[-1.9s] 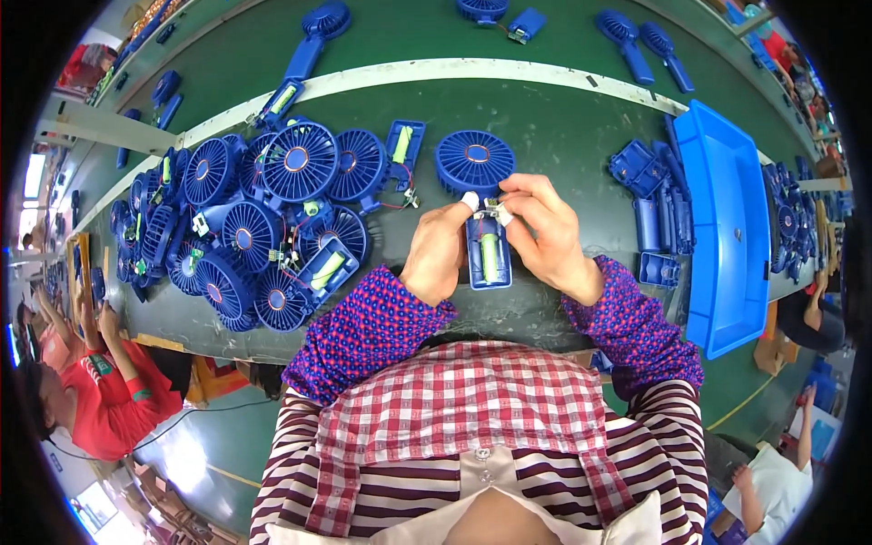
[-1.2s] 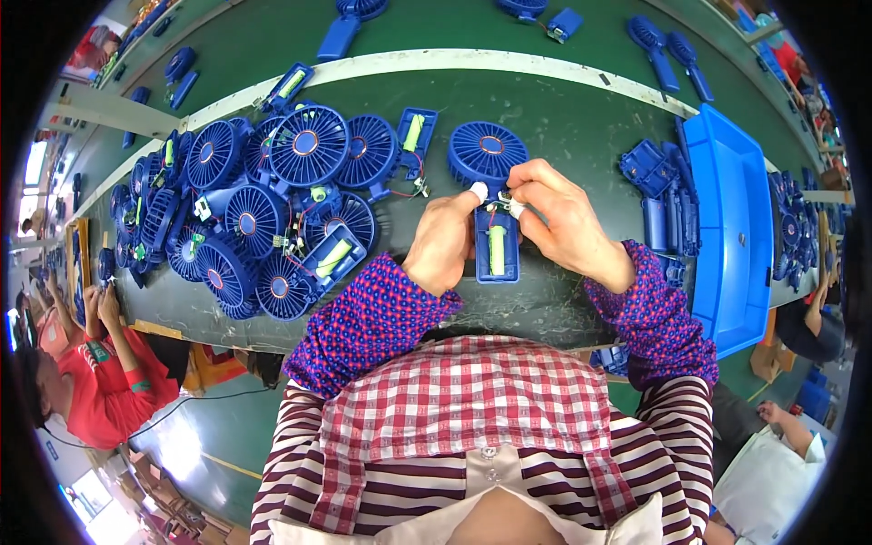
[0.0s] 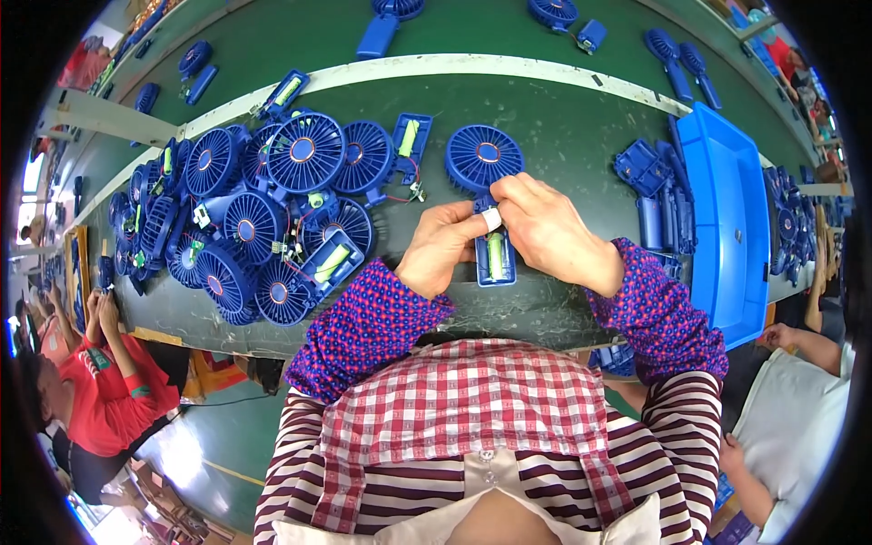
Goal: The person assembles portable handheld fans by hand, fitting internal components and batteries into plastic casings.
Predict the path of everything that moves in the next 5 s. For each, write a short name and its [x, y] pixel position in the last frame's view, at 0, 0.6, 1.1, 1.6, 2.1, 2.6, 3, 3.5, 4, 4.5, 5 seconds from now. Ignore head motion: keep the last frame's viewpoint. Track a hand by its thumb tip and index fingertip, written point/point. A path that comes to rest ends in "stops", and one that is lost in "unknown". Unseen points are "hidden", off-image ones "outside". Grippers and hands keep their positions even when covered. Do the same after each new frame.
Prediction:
blue handheld fan: [486, 185] [485, 188] [489, 191] [459, 160] [458, 156] [461, 155] [467, 149] [469, 158] [471, 183] [497, 217] [500, 162]
left hand: [493, 212]/[500, 216] [488, 215]/[498, 217] [490, 213]/[501, 217] [482, 183]/[486, 172] [484, 175]/[484, 163] [489, 179]/[492, 163] [489, 180]/[492, 161] [492, 183]/[500, 175] [480, 214]/[493, 202] [487, 243]/[497, 232] [516, 193]/[526, 185]
right hand: [514, 224]/[512, 215] [511, 222]/[510, 217] [510, 225]/[511, 219] [486, 223]/[502, 194] [489, 205]/[504, 186] [515, 187]/[524, 173] [524, 199]/[525, 168] [515, 205]/[514, 162] [501, 253]/[502, 225] [497, 310]/[493, 281] [537, 256]/[558, 213]

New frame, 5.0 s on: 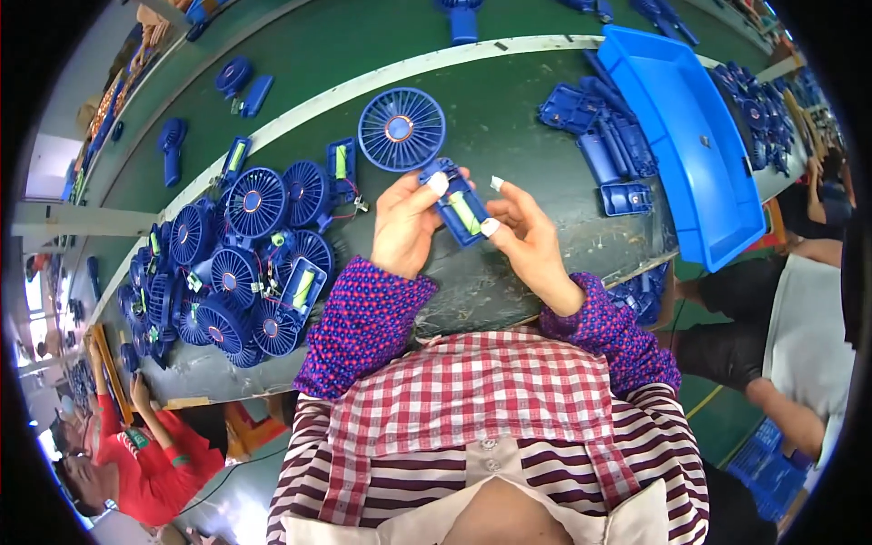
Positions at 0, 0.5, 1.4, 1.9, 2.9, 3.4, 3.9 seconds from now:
blue handheld fan: [421, 157] [453, 164] [438, 176] [438, 181] [426, 176] [432, 176] [433, 172]
blue handle cover: [559, 104] [559, 104] [521, 108] [477, 191] [464, 213] [467, 218] [474, 217]
left hand: [441, 179]/[453, 169] [463, 198]/[469, 189] [452, 201]/[462, 199] [460, 202]/[469, 197] [433, 179]/[471, 185] [465, 185]/[478, 192] [458, 186]/[474, 194]
right hand: [486, 230]/[497, 184] [492, 223]/[491, 180] [544, 134]/[524, 92] [489, 218]/[485, 165] [479, 235]/[486, 187] [473, 237]/[483, 189] [479, 241]/[500, 209]

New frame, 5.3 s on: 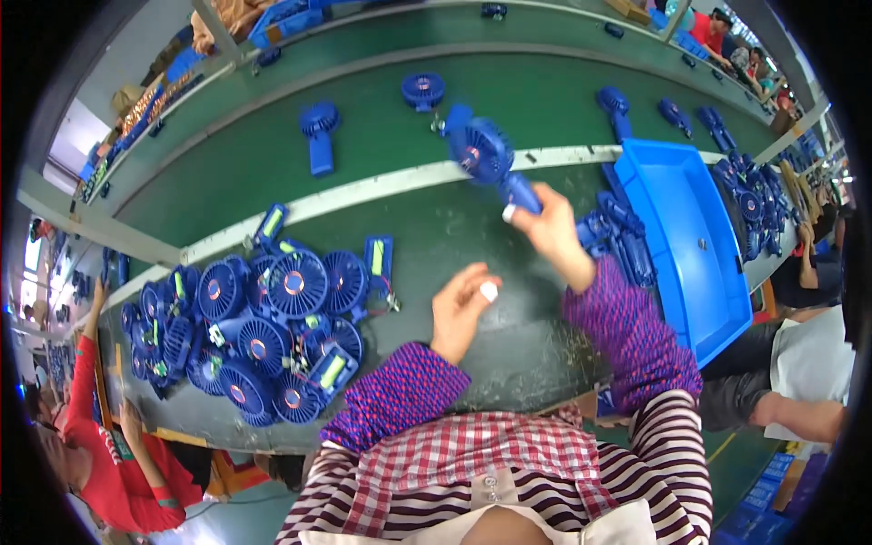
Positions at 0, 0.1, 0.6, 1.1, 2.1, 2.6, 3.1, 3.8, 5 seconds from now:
blue handheld fan: [493, 163] [514, 105] [609, 155] stops
blue handle cover: [522, 195] [532, 128] [620, 172] stops
round blue fan head: [422, 91] [422, 91] [422, 91] [511, 158] [549, 256] [530, 240] [522, 246] [513, 255] [486, 265]
blue handle casing with battery: [456, 119] [456, 119] [485, 102] [485, 243] [456, 314] [485, 318] [495, 349] [469, 324] [473, 350]
left hand: [491, 288]/[485, 264] [491, 296]/[489, 276] [489, 300]/[490, 283] [477, 282]/[459, 247] [440, 335]/[449, 315] [480, 325]/[469, 313] [498, 300]/[520, 325] [492, 323]/[489, 302] [476, 301]/[490, 309]
right hand: [515, 213]/[521, 200] [533, 156]/[543, 138] [447, 126]/[460, 114] [490, 196]/[493, 207] [568, 254]/[589, 239] [516, 252]/[553, 204] [557, 238]/[520, 225] [545, 250]/[523, 243] [486, 313]/[485, 300]

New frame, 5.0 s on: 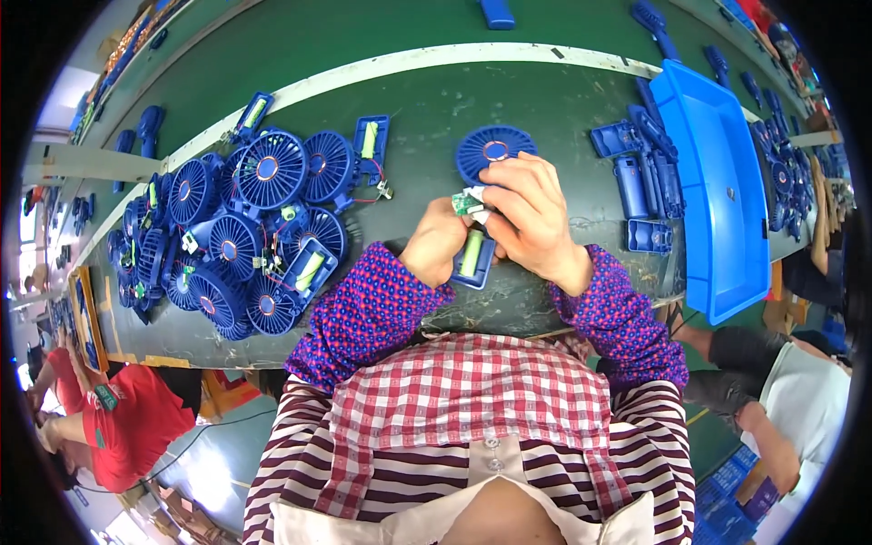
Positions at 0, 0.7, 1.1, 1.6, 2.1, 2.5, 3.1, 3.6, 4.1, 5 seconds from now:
round blue fan head: [496, 154] [479, 142] [476, 156] [480, 158] [480, 159] [481, 160] [480, 163] [478, 160] [481, 159] [446, 127]
blue handle casing with battery: [473, 255] [485, 238] [490, 248] [487, 247] [487, 248] [490, 251] [491, 254] [489, 251] [490, 250] [492, 208]
left hand: [480, 198]/[496, 209] [473, 188]/[496, 190] [474, 194]/[491, 199] [468, 191]/[495, 203] [469, 189]/[489, 197] [470, 193]/[491, 202] [488, 222]/[496, 221] [479, 216]/[492, 216] [485, 207]/[493, 212] [481, 184]/[486, 167]
right hand: [492, 212]/[492, 195] [505, 233]/[505, 226] [507, 225]/[504, 215] [515, 211]/[509, 206] [515, 211]/[508, 204] [518, 222]/[507, 210] [511, 231]/[506, 224] [505, 220]/[502, 214] [505, 220]/[505, 215] [492, 194]/[492, 170]

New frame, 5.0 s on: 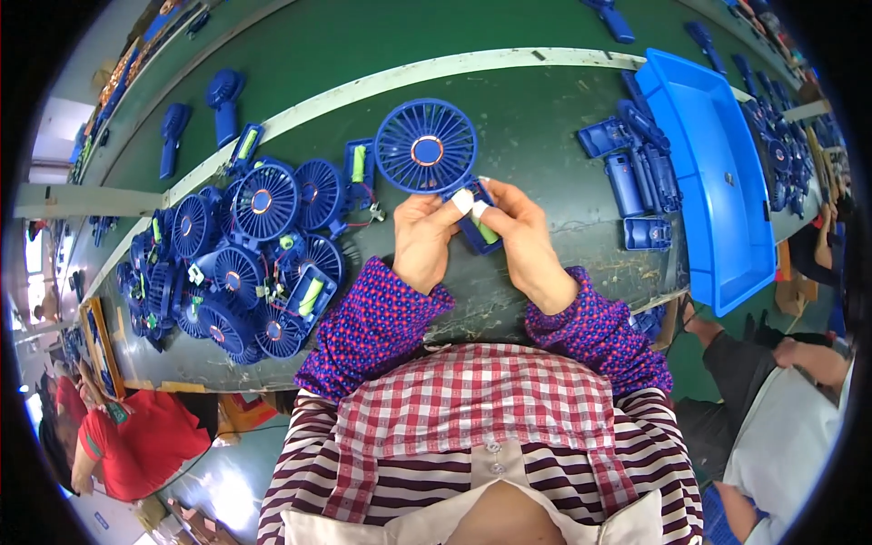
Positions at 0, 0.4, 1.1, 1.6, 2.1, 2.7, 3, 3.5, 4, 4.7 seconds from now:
round blue fan head: [425, 147] [429, 151] [437, 177] [433, 176] [450, 188] [452, 184] [450, 185] [453, 184] [451, 184] [440, 160]
blue handle casing with battery: [478, 222] [464, 233] [466, 258] [475, 255] [491, 267] [499, 260] [497, 258] [499, 258] [499, 260] [484, 250]
blue handle cover: [632, 86] [632, 86] [601, 79] [521, 210] [529, 218] [494, 262] [491, 256] [493, 257] [495, 259] [484, 249]
left hand: [464, 200]/[468, 182] [463, 205]/[470, 191] [460, 223]/[470, 224] [458, 224]/[467, 222] [473, 238]/[482, 235] [450, 208]/[482, 223] [447, 208]/[483, 220] [477, 218]/[490, 228] [477, 220]/[488, 229] [468, 214]/[477, 207]
right hand: [477, 208]/[475, 184] [484, 210]/[485, 191] [606, 86]/[606, 85] [529, 223]/[533, 183] [540, 247]/[547, 205] [502, 288]/[509, 232] [494, 281]/[503, 228] [491, 280]/[503, 227] [486, 293]/[511, 231] [477, 254]/[473, 249]

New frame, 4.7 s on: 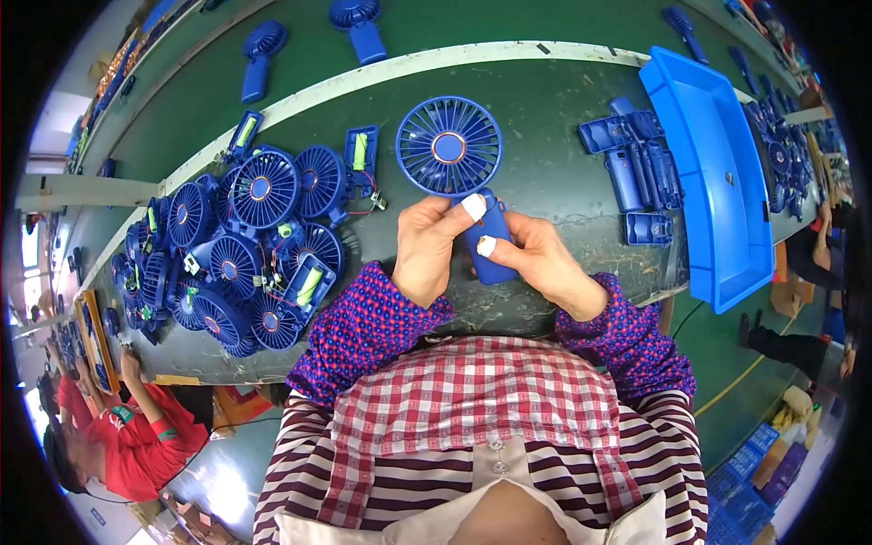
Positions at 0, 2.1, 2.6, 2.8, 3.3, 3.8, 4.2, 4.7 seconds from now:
round blue fan head: [448, 146] outside outside outside outside hidden hidden hidden
blue handle casing with battery: [488, 240] outside [572, 11] stops
blue handle cover: [489, 238] outside [572, 11] stops
round blue fan head: [263, 188] [263, 188] [251, 193] [244, 219] [558, 165] [565, 144] [556, 137] [499, 144]
blue handle casing with battery: [308, 285] [308, 285] [308, 285] [308, 285] [442, 220] [450, 222] [447, 221] [463, 229]
left hand: [476, 201]/[485, 195] [497, 249]/[505, 220] [508, 271]/[511, 251] [509, 273]/[509, 261] [493, 279]/[493, 253] [461, 229]/[457, 207] [460, 191]/[470, 207] [478, 218]/[485, 198]
right hand: [484, 243]/[478, 237] [552, 17]/outside [277, 201]/[277, 139] [290, 212]/[281, 145] [571, 175]/[579, 138] [585, 148]/[579, 116] [591, 140]/[574, 107] [523, 136]/[508, 112]

